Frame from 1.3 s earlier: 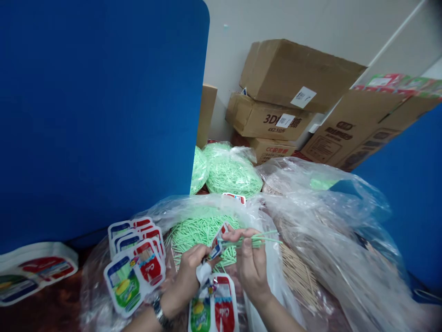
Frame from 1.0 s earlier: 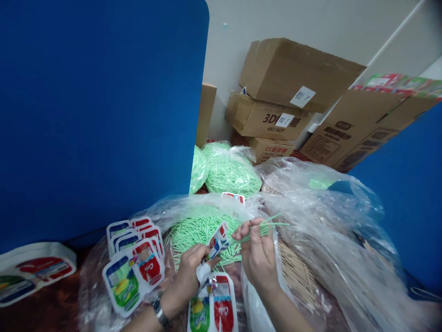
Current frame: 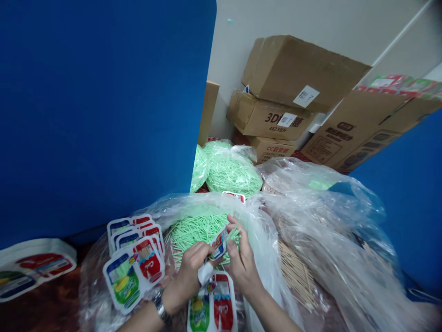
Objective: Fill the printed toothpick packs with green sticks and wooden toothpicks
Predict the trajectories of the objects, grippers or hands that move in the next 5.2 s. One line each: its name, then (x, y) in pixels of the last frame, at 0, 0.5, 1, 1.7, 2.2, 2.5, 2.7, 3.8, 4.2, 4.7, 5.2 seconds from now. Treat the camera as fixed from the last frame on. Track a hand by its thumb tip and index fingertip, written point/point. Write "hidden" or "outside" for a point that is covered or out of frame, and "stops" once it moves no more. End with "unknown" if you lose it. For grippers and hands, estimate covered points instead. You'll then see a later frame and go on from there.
printed green and red toothpick pack: (218, 246) (215, 252) (224, 242) (217, 249) (159, 289) (140, 274) (143, 274) (188, 244) stops
printed green and red toothpick pack: (211, 304) (211, 304) (211, 304) (211, 304) (211, 304) (211, 304) (213, 300) (258, 283) (249, 281) (242, 280) (236, 278)
left hand: (216, 258)/(214, 264) (215, 258)/(212, 264) (203, 244)/(204, 248) (211, 257)/(206, 249) (156, 290)/(156, 284) (125, 274)/(116, 259) (129, 266)/(117, 250) unknown
right hand: (231, 238)/(230, 224) (216, 256)/(209, 233) (233, 234)/(231, 236) (228, 241)/(228, 244) (211, 275)/(205, 259) (222, 294)/(223, 277) (220, 288)/(224, 275) (249, 277)/(242, 276) (308, 292)/(309, 284) (304, 279)/(297, 276) unknown

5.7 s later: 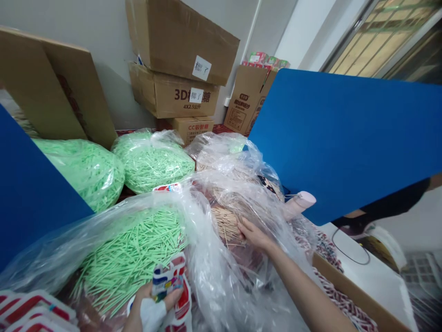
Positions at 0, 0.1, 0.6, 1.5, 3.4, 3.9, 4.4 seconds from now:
printed green and red toothpick pack: (168, 279) (166, 283) (162, 287) (171, 281) hidden (136, 289) (119, 300)
bunch of wooden toothpicks: hidden hidden (245, 231) (231, 221) hidden hidden hidden
left hand: (183, 289)/(176, 292) (182, 292)/(175, 297) (178, 295)/(171, 297) (184, 285)/(180, 283) unknown
right hand: (238, 225)/(232, 225) (237, 239)/(234, 238) (244, 239)/(241, 238) (227, 216)/(222, 216) (180, 267)/(176, 270) (179, 246)/(178, 226) (162, 263)/(154, 257)

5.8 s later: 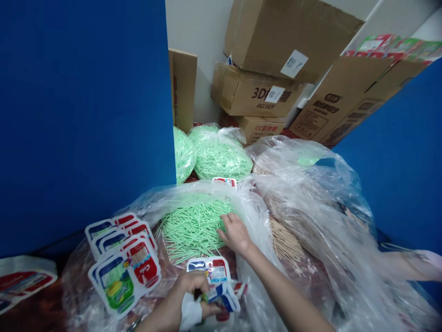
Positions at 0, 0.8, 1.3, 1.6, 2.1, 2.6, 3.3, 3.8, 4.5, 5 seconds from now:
printed green and red toothpick pack: (222, 295) (224, 293) (225, 292) (227, 292) (225, 290) (216, 286) (210, 250) (209, 251) (214, 251) (215, 251)
bunch of green sticks: hidden hidden hidden hidden hidden (231, 226) (243, 211) (235, 218) (239, 223) (238, 231)
left hand: (220, 307)/(203, 305) (220, 307)/(205, 305) (221, 305)/(207, 308) (223, 307)/(209, 309) (218, 308)/(205, 306) (214, 294)/(198, 295) (205, 260)/(197, 269) (208, 259)/(201, 270) (210, 262)/(209, 273) (212, 260)/(207, 271)
right hand: (221, 228)/(221, 220) (219, 229)/(222, 223) (223, 225)/(223, 222) (226, 223)/(223, 223) (228, 224)/(223, 224) (226, 216)/(225, 220) (243, 202)/(239, 203) (231, 215)/(229, 218) (241, 220)/(229, 226) (235, 232)/(223, 235)

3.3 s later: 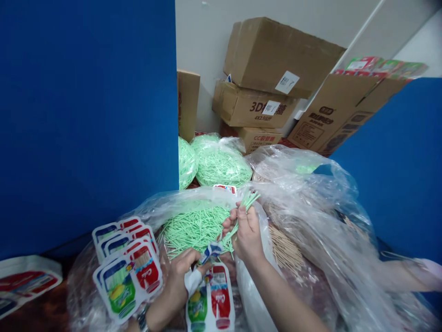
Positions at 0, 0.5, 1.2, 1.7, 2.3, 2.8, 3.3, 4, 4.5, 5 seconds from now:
printed green and red toothpick pack: (211, 254) (209, 254) (211, 254) (213, 254) (212, 237) (211, 247) (209, 244) (204, 249) (174, 270) (123, 304)
bunch of green sticks: (241, 214) (233, 221) (238, 226) (236, 233) hidden hidden hidden hidden hidden hidden
left hand: (206, 263)/(198, 271) (208, 261)/(202, 273) (211, 265)/(209, 276) (212, 263)/(207, 273) (210, 253)/(209, 258) (204, 242)/(207, 249) (206, 247)/(203, 237) (204, 247)/(201, 246) (172, 271)/(172, 267) (117, 308)/(118, 297)
right hand: (241, 205)/(237, 207) (230, 218)/(228, 221) (239, 223)/(229, 229) (234, 234)/(223, 237) (226, 238)/(227, 214) (227, 228)/(224, 221) (222, 235)/(221, 236) (218, 240)/(218, 239) (217, 243)/(209, 233) (172, 275)/(163, 275)

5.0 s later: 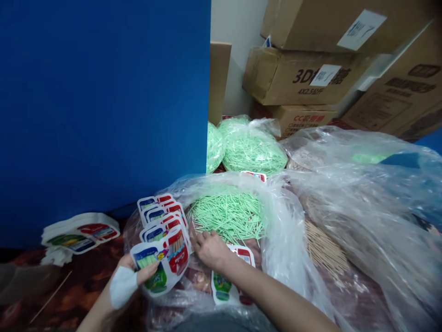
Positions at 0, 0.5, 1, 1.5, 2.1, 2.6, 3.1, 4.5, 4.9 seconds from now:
printed green and red toothpick pack: (162, 261) (167, 248) (167, 243) stops
printed green and red toothpick pack: (233, 277) (233, 277) (238, 260) (250, 256) (252, 252) (256, 254) (261, 249) (266, 240) (262, 238)
bunch of wooden toothpicks: hidden hidden hidden hidden hidden hidden hidden (317, 225) (293, 230)
left hand: (158, 262)/(157, 254) (160, 251)/(151, 239) (205, 254)/(205, 240) (248, 267)/(242, 262) (252, 261)/(244, 260) (256, 265)/(247, 265) (263, 259)/(254, 258) (260, 243)/(253, 251) (259, 241)/(253, 252)
right hand: (200, 247)/(192, 245) (240, 245)/(240, 240) (243, 243)/(243, 243) (249, 244)/(247, 248) (343, 252)/(332, 247) (335, 250)/(327, 248) (348, 240)/(334, 238) (315, 225)/(300, 220) (289, 229)/(274, 225)

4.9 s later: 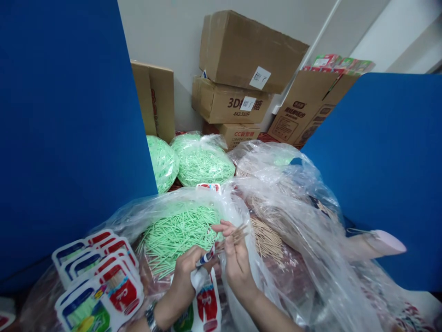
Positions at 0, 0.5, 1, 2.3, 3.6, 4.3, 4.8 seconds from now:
printed green and red toothpick pack: (208, 255) (202, 254) (196, 249) (198, 284) (204, 275) (195, 255) (190, 252)
bunch of green sticks: hidden hidden hidden hidden (194, 253) (223, 217) (194, 238)
left hand: (212, 257)/(207, 271) (210, 257)/(205, 265) (204, 256)/(200, 260) (200, 285)/(188, 295) (196, 284)/(189, 287) (191, 263)/(186, 274) (189, 262)/(184, 270)
right hand: (230, 238)/(219, 237) (219, 250)/(210, 231) (213, 254)/(204, 233) (210, 220)/(208, 221) (198, 263)/(194, 264) (226, 213)/(216, 213) (194, 245)/(189, 235)

